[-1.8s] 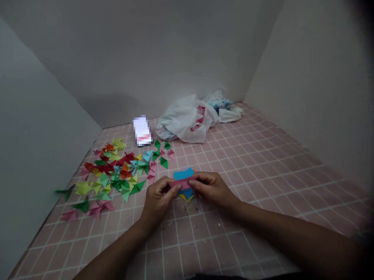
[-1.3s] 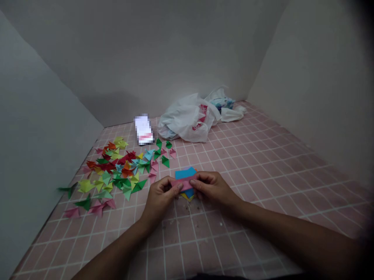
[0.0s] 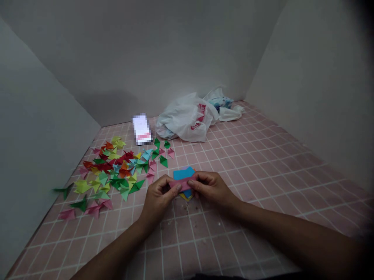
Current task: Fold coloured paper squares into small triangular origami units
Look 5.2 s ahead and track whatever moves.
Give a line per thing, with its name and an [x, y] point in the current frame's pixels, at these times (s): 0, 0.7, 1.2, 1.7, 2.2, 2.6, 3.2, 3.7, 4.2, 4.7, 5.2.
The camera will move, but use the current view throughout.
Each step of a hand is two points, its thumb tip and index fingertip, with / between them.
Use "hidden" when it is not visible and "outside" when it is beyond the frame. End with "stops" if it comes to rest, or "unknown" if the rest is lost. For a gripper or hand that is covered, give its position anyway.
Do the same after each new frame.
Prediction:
pink origami paper: [182, 185] [186, 185] [184, 194] [184, 191] [185, 193] [184, 189] [187, 194] [185, 196] [186, 193] [184, 189] [182, 191]
left hand: [181, 184]/[178, 191] [181, 187]/[188, 176] [185, 188]/[181, 194] [182, 186]/[177, 194] [186, 189]/[179, 196] [182, 187]/[175, 196] [184, 190]/[179, 198] [183, 189]/[180, 197] [187, 191]/[184, 198] [181, 184]/[178, 191] [191, 193]/[184, 200]

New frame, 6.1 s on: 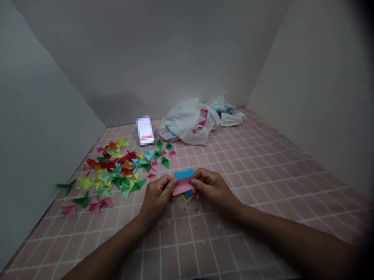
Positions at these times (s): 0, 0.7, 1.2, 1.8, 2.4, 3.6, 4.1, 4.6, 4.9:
pink origami paper: [183, 186] [189, 187] [185, 186] [185, 187] [183, 196] [189, 192] [184, 184] [184, 192] [183, 184]
left hand: [176, 179]/[177, 189] [179, 183]/[186, 179] [179, 184]/[180, 188] [180, 185]/[179, 191] [184, 186]/[184, 194] [184, 188]/[179, 197] [179, 182]/[174, 190] [183, 184]/[178, 193] [179, 181]/[174, 191]
right hand: [189, 180]/[194, 185] [191, 177]/[190, 182] [189, 178]/[191, 183] [189, 179]/[193, 187] [186, 185]/[192, 192] [188, 185]/[194, 195] [190, 180]/[195, 187] [186, 185]/[190, 189] [190, 175]/[190, 182]

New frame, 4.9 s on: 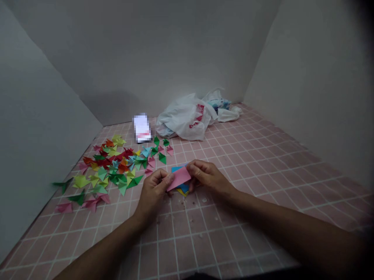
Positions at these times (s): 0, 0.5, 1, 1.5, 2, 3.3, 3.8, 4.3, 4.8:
pink origami paper: [179, 178] [178, 180] [177, 182] [177, 182] [177, 190] [181, 191] [181, 193] [182, 196] [182, 198]
left hand: [175, 174]/[170, 185] [176, 175]/[172, 181] [177, 175]/[174, 183] [177, 175]/[174, 184] [182, 179]/[178, 183] [181, 182]/[182, 179] [182, 184]/[181, 181] [182, 187]/[179, 186] [181, 188]/[177, 187]
right hand: [186, 169]/[187, 176] [186, 167]/[186, 174] [183, 175]/[186, 181] [182, 176]/[184, 179] [182, 183]/[185, 185] [184, 181]/[187, 182] [184, 183]/[187, 184] [186, 186]/[188, 190] [186, 186]/[189, 191]

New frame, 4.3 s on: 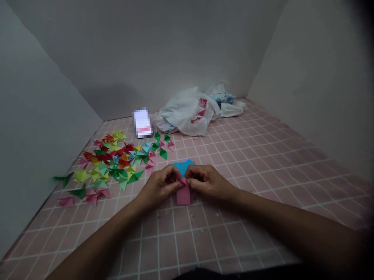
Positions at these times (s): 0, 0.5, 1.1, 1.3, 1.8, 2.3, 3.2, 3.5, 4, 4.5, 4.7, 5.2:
pink origami paper: [183, 191] [183, 193] [186, 194] [186, 194] [187, 193] [190, 194] [187, 195] [188, 198] [189, 189] [187, 189] [187, 191] [181, 187]
left hand: [183, 183]/[180, 181] [182, 183]/[178, 183] [184, 183]/[179, 186] [184, 183]/[178, 187] [182, 183]/[176, 188] [185, 182]/[181, 186] [182, 181]/[179, 186] [184, 182]/[180, 187] [187, 180]/[180, 174] [186, 179]/[183, 181] [186, 180]/[183, 183] [181, 173]/[181, 181]
right hand: [187, 182]/[190, 186] [187, 182]/[190, 187] [186, 182]/[189, 186] [185, 184]/[188, 187] [184, 181]/[187, 185] [184, 181]/[187, 184] [183, 179]/[186, 184] [184, 181]/[186, 185] [188, 174]/[191, 180] [190, 176]/[190, 181] [190, 177]/[191, 182] [188, 174]/[192, 181]

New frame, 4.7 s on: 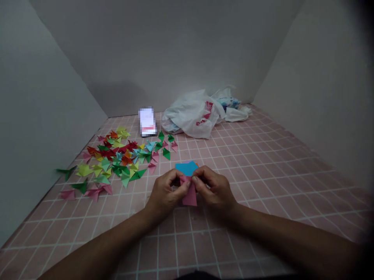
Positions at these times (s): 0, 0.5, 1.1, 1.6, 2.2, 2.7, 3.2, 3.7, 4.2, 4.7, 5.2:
pink origami paper: [189, 192] [184, 188] [183, 189] [183, 195] [184, 195] [182, 188] [181, 183] [185, 178] [181, 179] [185, 186] [184, 186]
left hand: [189, 182]/[186, 184] [184, 174]/[184, 182] [182, 172]/[179, 186] [187, 175]/[180, 190] [191, 178]/[180, 189] [189, 175]/[180, 186] [184, 170]/[177, 183] [185, 172]/[178, 179] [182, 172]/[175, 183] [189, 178]/[182, 179] [188, 178]/[182, 177]
right hand: [194, 178]/[194, 184] [192, 176]/[195, 182] [190, 176]/[194, 185] [185, 181]/[195, 195] [185, 177]/[195, 190] [192, 165]/[195, 189] [188, 171]/[193, 189] [184, 181]/[192, 189] [182, 183]/[190, 188] [186, 177]/[191, 177] [189, 178]/[191, 176]

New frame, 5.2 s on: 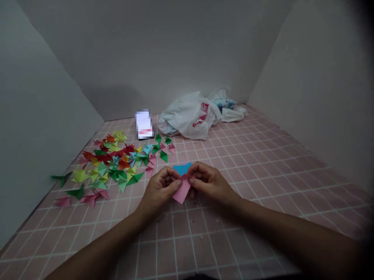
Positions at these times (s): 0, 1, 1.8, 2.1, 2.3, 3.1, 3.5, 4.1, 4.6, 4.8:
left hand: [185, 180]/[179, 180] [181, 181]/[179, 178] [179, 182]/[180, 182] [178, 180]/[180, 181] [182, 178]/[181, 181] [182, 177]/[178, 185] [183, 178]/[178, 185] [185, 181]/[181, 188] [185, 181]/[180, 190] [182, 177]/[178, 188]
right hand: [187, 181]/[189, 178] [190, 180]/[190, 180] [191, 182]/[191, 184] [192, 184]/[192, 185] [192, 186]/[191, 188] [189, 181]/[188, 176] [190, 177]/[189, 174] [184, 179]/[191, 190] [183, 182]/[189, 192] [184, 180]/[190, 189]

